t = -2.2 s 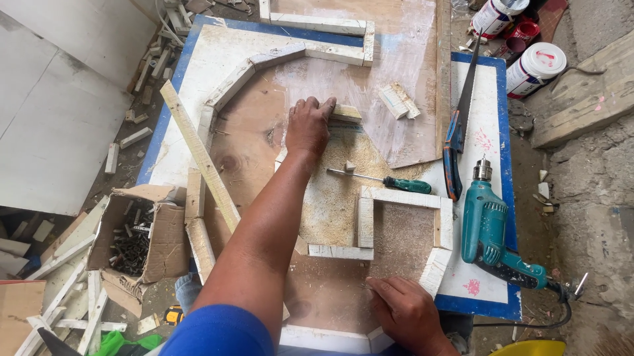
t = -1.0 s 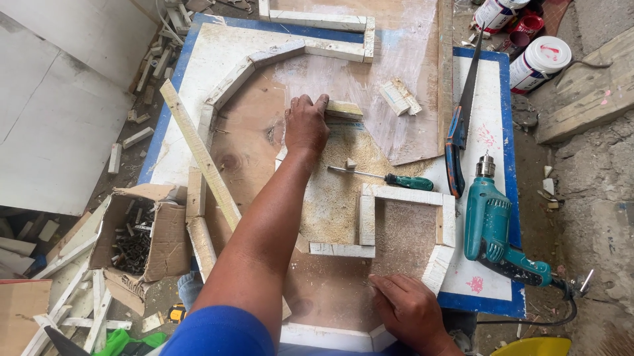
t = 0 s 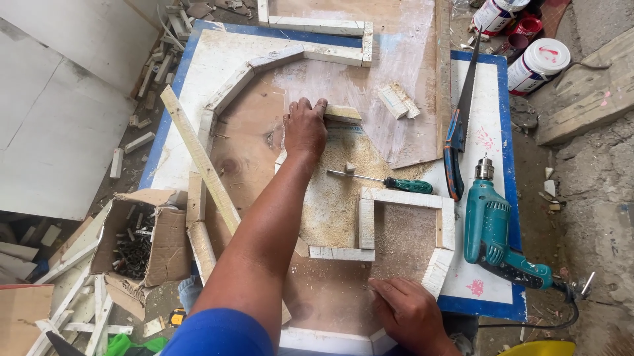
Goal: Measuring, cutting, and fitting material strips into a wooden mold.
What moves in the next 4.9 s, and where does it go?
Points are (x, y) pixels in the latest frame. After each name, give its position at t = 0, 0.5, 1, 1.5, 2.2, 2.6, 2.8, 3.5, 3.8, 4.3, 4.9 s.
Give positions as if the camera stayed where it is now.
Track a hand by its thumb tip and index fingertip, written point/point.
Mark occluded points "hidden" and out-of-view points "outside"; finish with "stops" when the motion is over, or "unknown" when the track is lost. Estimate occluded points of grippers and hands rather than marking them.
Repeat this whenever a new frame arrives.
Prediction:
left hand: (309, 119)/(323, 101) (320, 120)/(325, 102) (328, 109)/(319, 101) (318, 105)/(308, 103) (307, 106)/(323, 113) (322, 107)/(329, 108) (321, 107)/(329, 106) (320, 107)/(328, 107) (314, 107)/(323, 110) (324, 110)/(329, 109) (319, 107)/(329, 107)

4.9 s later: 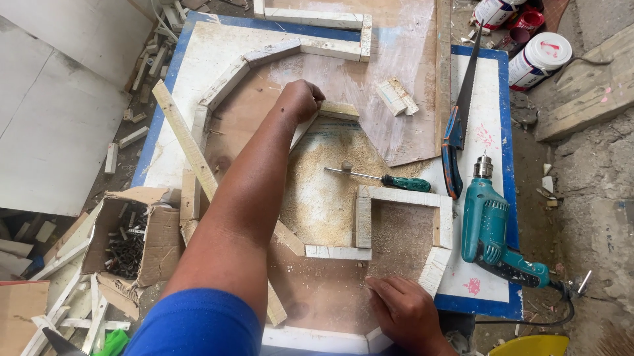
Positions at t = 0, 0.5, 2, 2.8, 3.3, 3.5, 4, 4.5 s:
left hand: (315, 103)/(325, 103) (304, 115)/(317, 115) (325, 205)/(306, 193) (225, 216)/(217, 200) (262, 239)/(232, 213) (251, 236)/(224, 214) (246, 236)/(223, 214) (232, 236)/(208, 218)
right hand: (372, 291)/(368, 281) (372, 292)/(366, 283) (365, 277)/(358, 264) (329, 257)/(323, 252) (313, 247)/(315, 236) (293, 240)/(294, 236) (295, 233)/(299, 237) (294, 239)/(299, 230)

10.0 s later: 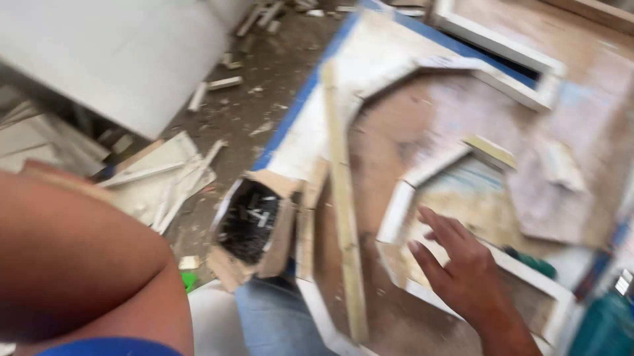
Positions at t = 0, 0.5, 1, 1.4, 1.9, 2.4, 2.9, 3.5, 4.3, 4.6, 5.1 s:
short yellowish wood block: (489, 151) (489, 151) (490, 130) (450, 202) (364, 115) (295, 46) (280, 78) stops
long yellowish wood strip: (344, 203) (344, 203) (344, 203) (344, 203) (315, 176) (297, 37) (308, 56) stops
long white wood strip: hidden (457, 173) (548, 225) (538, 234) (489, 239) (523, 225) (536, 241) (580, 190) (571, 167) (577, 178) (483, 197)
right hand: (414, 246)/(420, 213) (533, 265)/(574, 215) (596, 327)/(598, 299) (569, 324)/(545, 303) (515, 325)/(493, 312) (550, 329)/(555, 299) (588, 311)/(603, 294) outside outside outside (563, 313)/(549, 278)

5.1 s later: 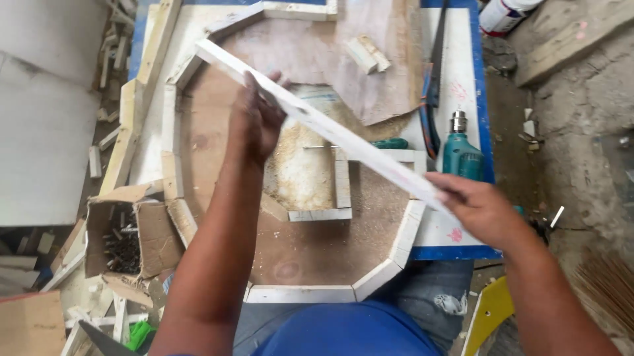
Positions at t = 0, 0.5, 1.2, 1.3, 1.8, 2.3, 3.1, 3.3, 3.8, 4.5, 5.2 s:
long white wood strip: (332, 131) (289, 125) (284, 120) (322, 106) (421, 95) (499, 92) (123, 35) (169, 29) (325, 11) (415, 56) (431, 74)
hand saw with blue handle: (432, 74) (432, 74) (432, 74) (432, 74) (432, 74) (432, 74) (326, 157) (284, 224) stops
left hand: (245, 75)/(278, 73) (225, 82)/(233, 66) (296, 140)/(267, 88) (329, 164)/(307, 110) (323, 203)/(321, 174) (317, 178)/(329, 160) (177, 138)/(155, 134) (189, 132)/(171, 136) (255, 73)/(252, 70) (318, 62)/(321, 59) (280, 71)/(283, 68)
right hand: (443, 199)/(426, 175) (448, 224)/(430, 203) (366, 271)/(355, 249) (353, 265)/(342, 249) (418, 217)/(420, 194) (411, 195)/(410, 192) (366, 193)/(348, 173) (339, 254)/(313, 250) (377, 71)/(389, 51) (362, 68)/(343, 37) (383, 83)/(371, 71)

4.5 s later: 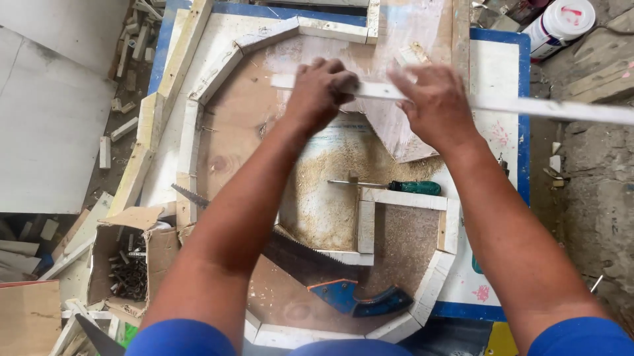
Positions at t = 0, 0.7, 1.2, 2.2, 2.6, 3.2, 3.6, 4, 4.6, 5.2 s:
long white wood strip: (466, 101) (477, 118) (481, 122) (472, 119) (472, 118) (469, 118) (467, 118) (478, 118) (473, 117) (482, 117)
left hand: (354, 93)/(358, 89) (309, 92)/(314, 89) (317, 94)/(312, 92) (303, 96)/(311, 90) (304, 119)/(301, 89) (313, 117)/(297, 84) (315, 116)/(306, 90) (319, 97)/(320, 91) (330, 103)/(319, 91) (318, 108)/(317, 90)
right hand: (402, 105)/(387, 72) (420, 119)/(409, 105) (385, 120)/(377, 101) (379, 114)/(371, 99) stops

